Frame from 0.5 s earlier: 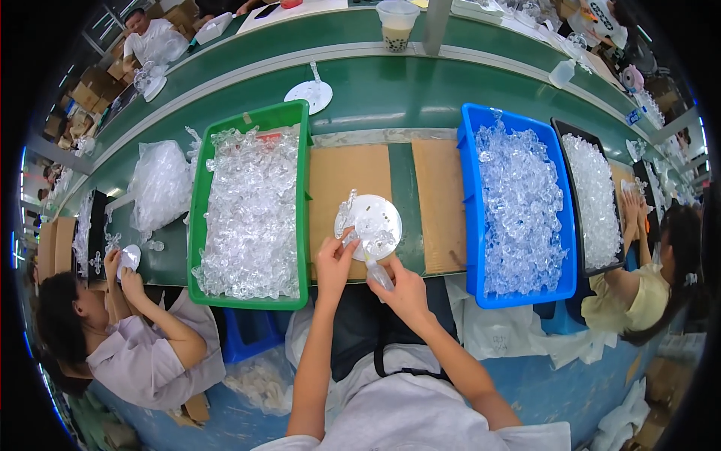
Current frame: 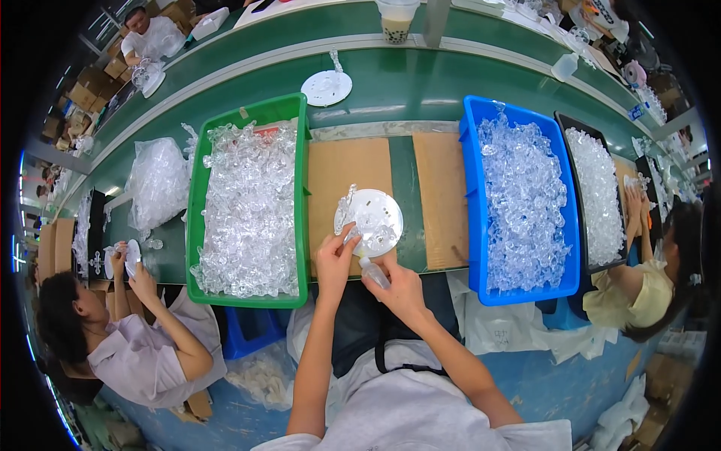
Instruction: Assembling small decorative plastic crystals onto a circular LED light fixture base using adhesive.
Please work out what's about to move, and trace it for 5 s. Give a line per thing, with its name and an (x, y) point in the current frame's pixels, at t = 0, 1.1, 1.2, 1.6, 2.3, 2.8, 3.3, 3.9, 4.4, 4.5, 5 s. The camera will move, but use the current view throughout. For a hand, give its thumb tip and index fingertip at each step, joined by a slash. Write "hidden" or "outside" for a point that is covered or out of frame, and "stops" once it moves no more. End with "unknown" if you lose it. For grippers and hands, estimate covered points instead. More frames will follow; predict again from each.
small glue bottle: (375, 273) (420, 204) stops
white round LED base with crystal cross: (371, 222) (364, 223) (364, 223) (343, 224) (386, 65) stops
white round LED base with crystal cross: (327, 88) (327, 88) (327, 88) (327, 88) (425, 83) (390, 104) (349, 216) stops
clear plastic crystal ornament: hidden hidden hidden hidden hidden hidden hidden (386, 233) (373, 233) (364, 231) (346, 230)
left hand: (358, 240)/(352, 223) (362, 270)/(354, 255) (364, 271)/(356, 256) (367, 274)/(359, 256) (366, 282)/(362, 264) (368, 303)/(369, 287) (271, 196)/(265, 190) (361, 237)/(357, 222) (375, 264)/(364, 243) (369, 267)/(360, 246) (367, 270)/(363, 251)
right hand: (367, 280)/(379, 263) (396, 241)/(404, 221) (378, 243)/(382, 226) (369, 231)/(369, 219) (418, 54)/(426, 35) (422, 80)/(417, 70) (398, 186)/(372, 159) (389, 236)/(386, 225) (376, 233)/(383, 227) (359, 235)/(374, 225) (348, 238)/(355, 226)

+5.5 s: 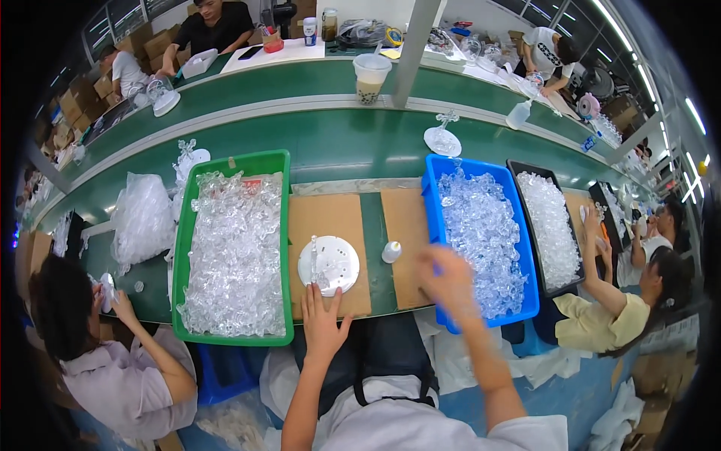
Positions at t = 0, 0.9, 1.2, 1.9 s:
small bluish clear crystal piece: hidden (389, 285) (356, 282) (347, 267)
right hand: (419, 264)/(419, 249) (392, 266)/(381, 268) (358, 285)/(360, 271) (351, 269)/(350, 269)

